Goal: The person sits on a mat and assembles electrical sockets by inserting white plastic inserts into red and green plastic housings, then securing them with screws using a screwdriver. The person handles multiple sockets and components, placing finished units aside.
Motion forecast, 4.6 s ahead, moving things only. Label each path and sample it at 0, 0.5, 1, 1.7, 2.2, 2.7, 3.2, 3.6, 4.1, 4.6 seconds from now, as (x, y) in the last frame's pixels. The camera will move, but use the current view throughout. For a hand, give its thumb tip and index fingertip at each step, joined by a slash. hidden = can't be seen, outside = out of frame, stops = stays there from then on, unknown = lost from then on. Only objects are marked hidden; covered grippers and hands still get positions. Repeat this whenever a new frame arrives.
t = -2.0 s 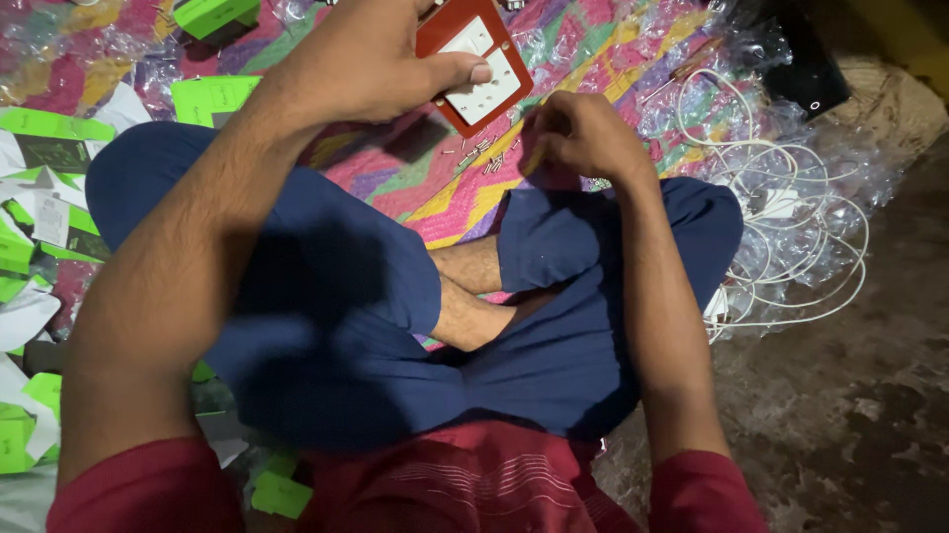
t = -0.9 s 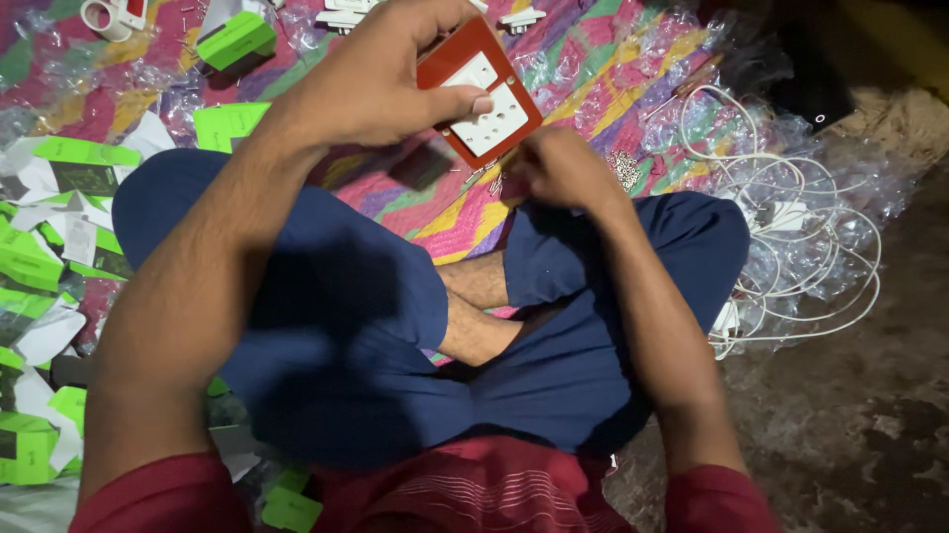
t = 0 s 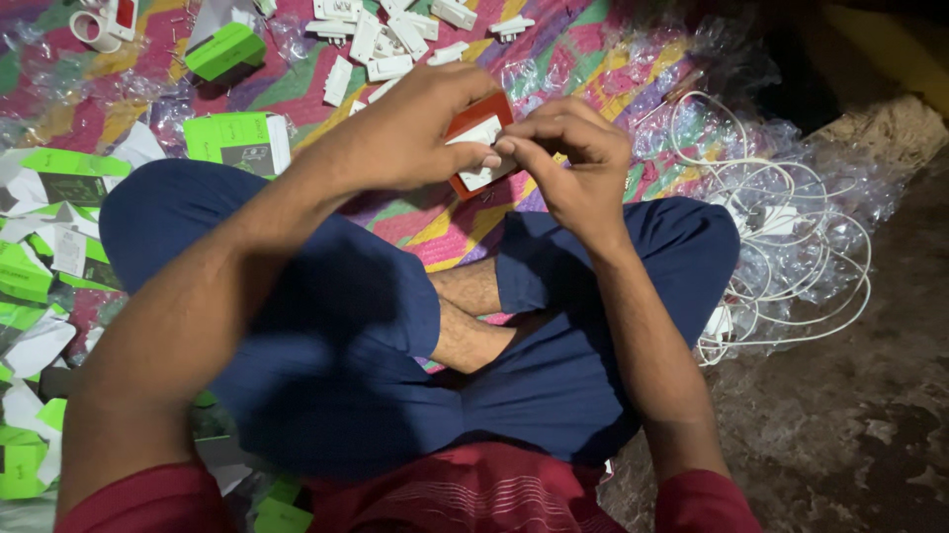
red socket faceplate with white inserts: (477, 144) (471, 140) (479, 153) (489, 136) (460, 90) (417, 76) (415, 83) (427, 85) stops
left hand: (496, 166)/(494, 110) (491, 160)/(492, 101) (496, 166)/(503, 94) (498, 115)/(468, 81) (454, 48)/(459, 93) (430, 23)/(429, 64) (426, 23)/(435, 65) (434, 33)/(443, 70) (438, 27)/(442, 70) (449, 38)/(462, 80)
right hand: (510, 141)/(510, 133) (499, 130)/(499, 122) (493, 143)/(502, 135) (520, 105)/(514, 99) (571, 168)/(595, 146) (591, 152)/(599, 135) (626, 165)/(635, 151) (569, 156)/(575, 142) (554, 154)/(569, 138) (570, 118)/(574, 110)

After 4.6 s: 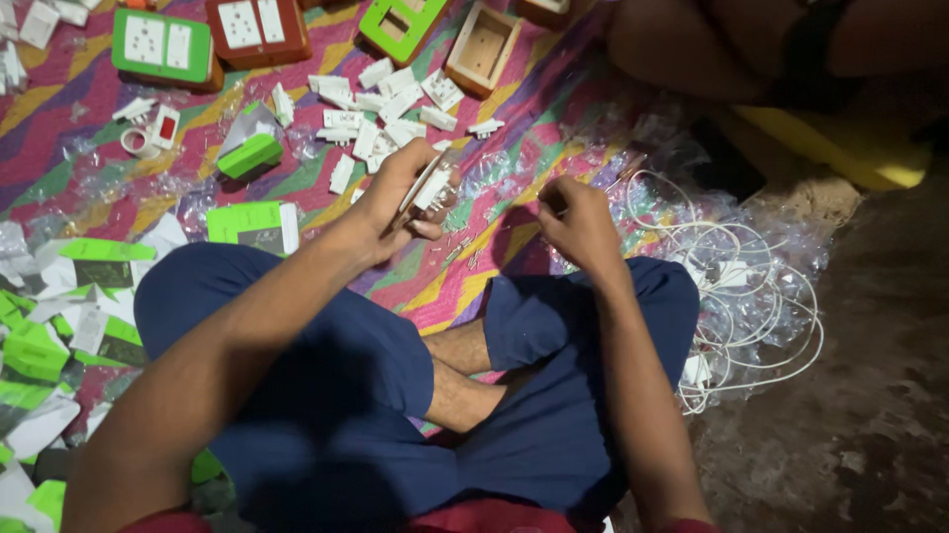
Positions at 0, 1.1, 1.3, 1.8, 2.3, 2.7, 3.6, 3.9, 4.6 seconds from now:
red socket faceplate with white inserts: (427, 188) (473, 251) (474, 253) (472, 254) (478, 265) (483, 270) (475, 259) (478, 261) (485, 251)
left hand: (438, 152)/(450, 183) (498, 218)/(516, 257) (499, 220)/(518, 263) (493, 214)/(512, 263) (502, 228)/(515, 272) (504, 233)/(521, 278) (493, 219)/(520, 258) (488, 224)/(510, 256) (479, 218)/(475, 211)
right hand: (542, 206)/(544, 199) (517, 254)/(522, 240) (517, 255)/(524, 240) (512, 260)/(521, 242) (519, 262)/(528, 249) (521, 270)/(527, 257) (540, 305)/(535, 263) (543, 290)/(534, 250) (500, 270)/(502, 208)

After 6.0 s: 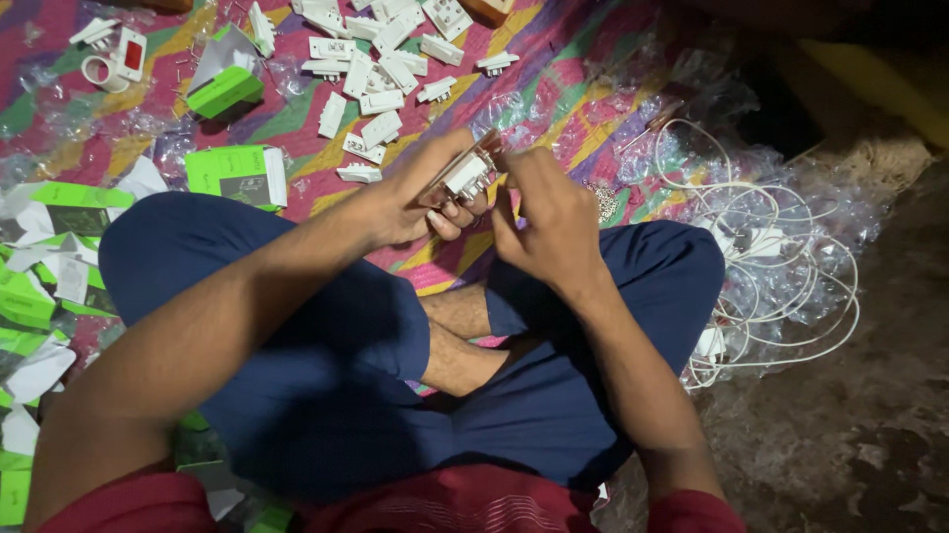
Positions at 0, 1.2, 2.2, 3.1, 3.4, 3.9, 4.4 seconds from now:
red socket faceplate with white inserts: (463, 172) (473, 112) (456, 102) (481, 119) (490, 125) (500, 139) (508, 122)
small metal screw: hidden hidden (497, 179) (523, 174) (509, 170) (503, 181) (517, 159)
left hand: (475, 143)/(487, 174) (491, 141)/(490, 97) (459, 113)/(457, 96) (480, 141)/(491, 115) (490, 151)/(503, 119) (498, 167)/(506, 125) (506, 158)/(474, 96)
right hand: (500, 201)/(504, 166) (523, 178)/(529, 166) (501, 184)/(502, 186) (534, 177)/(521, 160) (522, 175)/(528, 150) (504, 178)/(533, 165) (526, 157)/(526, 148)

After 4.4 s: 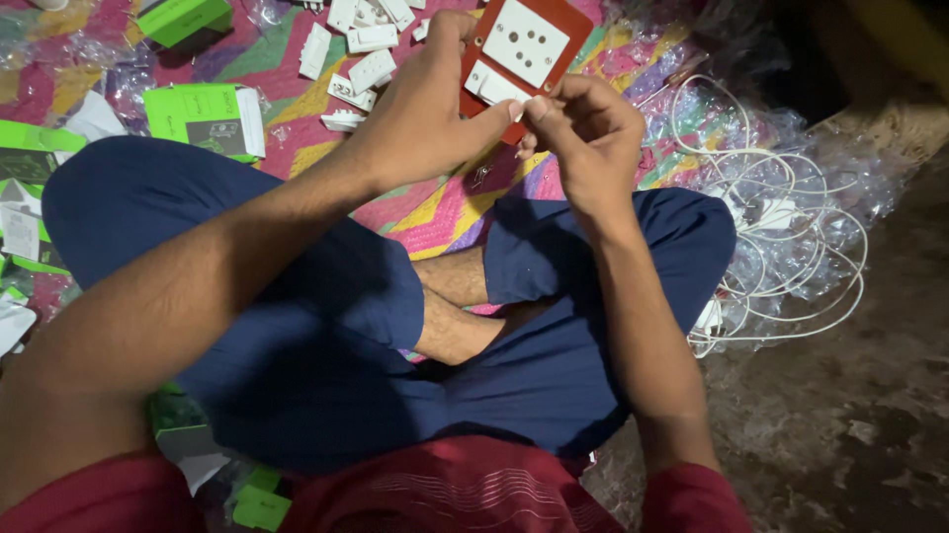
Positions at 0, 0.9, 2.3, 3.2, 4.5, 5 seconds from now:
red socket faceplate with white inserts: (516, 62) (492, 43) (528, 53) (525, 65) (512, 84) (506, 95)
left hand: (513, 105)/(479, 28) (470, 37)/(468, 69) (506, 74)/(523, 57) (499, 83)/(516, 77) (488, 93)/(481, 119) (489, 97)/(484, 131)
right hand: (536, 104)/(535, 94) (537, 142)/(558, 151) (534, 103)/(536, 88) (517, 114)/(526, 100) (522, 174)/(518, 115) (500, 160)/(513, 113)

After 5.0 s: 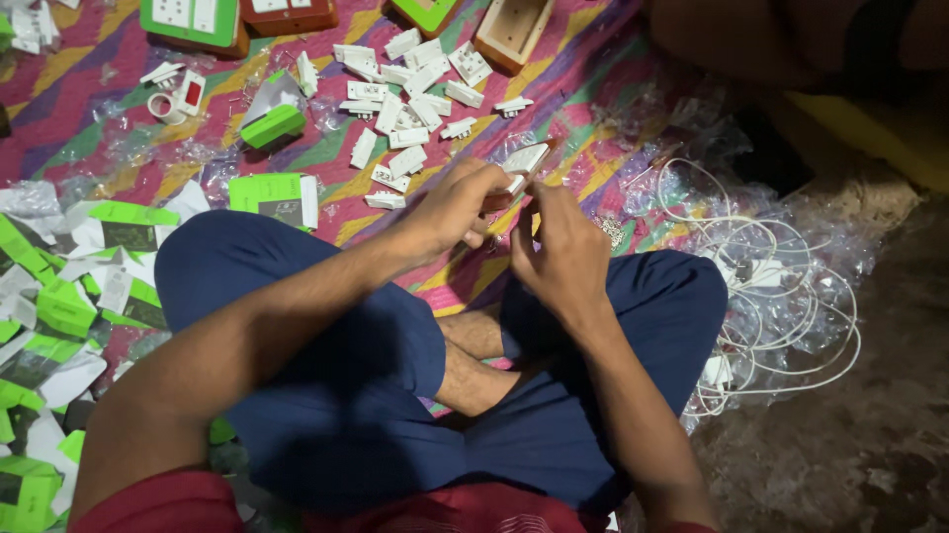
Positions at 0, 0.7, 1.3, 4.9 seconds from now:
red socket faceplate with white inserts: (519, 170) (505, 143) (508, 147) hidden
left hand: (505, 172)/(501, 199) (502, 165)/(482, 134) (500, 158)/(489, 149) unknown
right hand: (515, 222)/(525, 183) (508, 212)/(522, 176) (498, 209)/(519, 157) (529, 196)/(535, 164)

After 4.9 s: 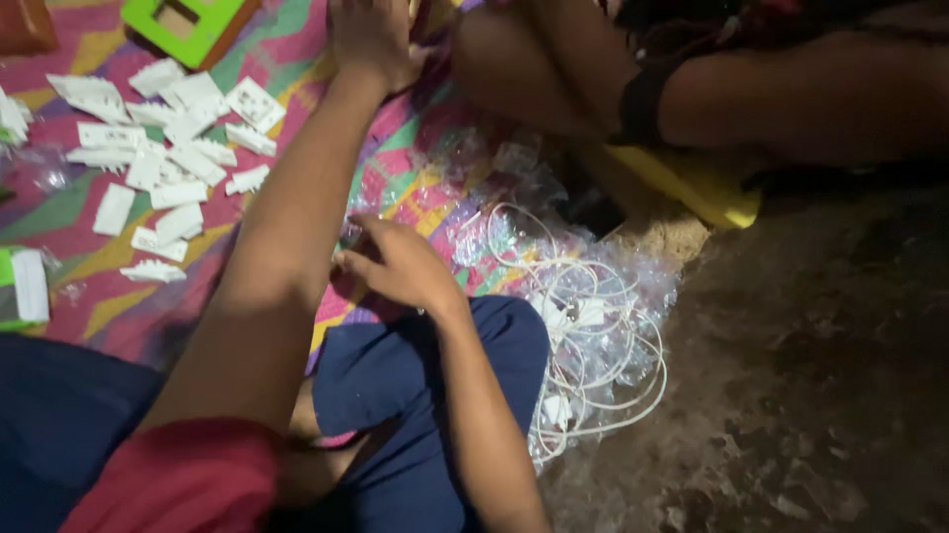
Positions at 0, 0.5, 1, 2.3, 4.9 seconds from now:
red-handled screwdriver: hidden hidden hidden (539, 267) (316, 140)
right hand: (343, 258)/(351, 219) (345, 257)/(352, 216) (393, 244)/(404, 213) (546, 262)/(559, 273) (282, 138)/(280, 107)

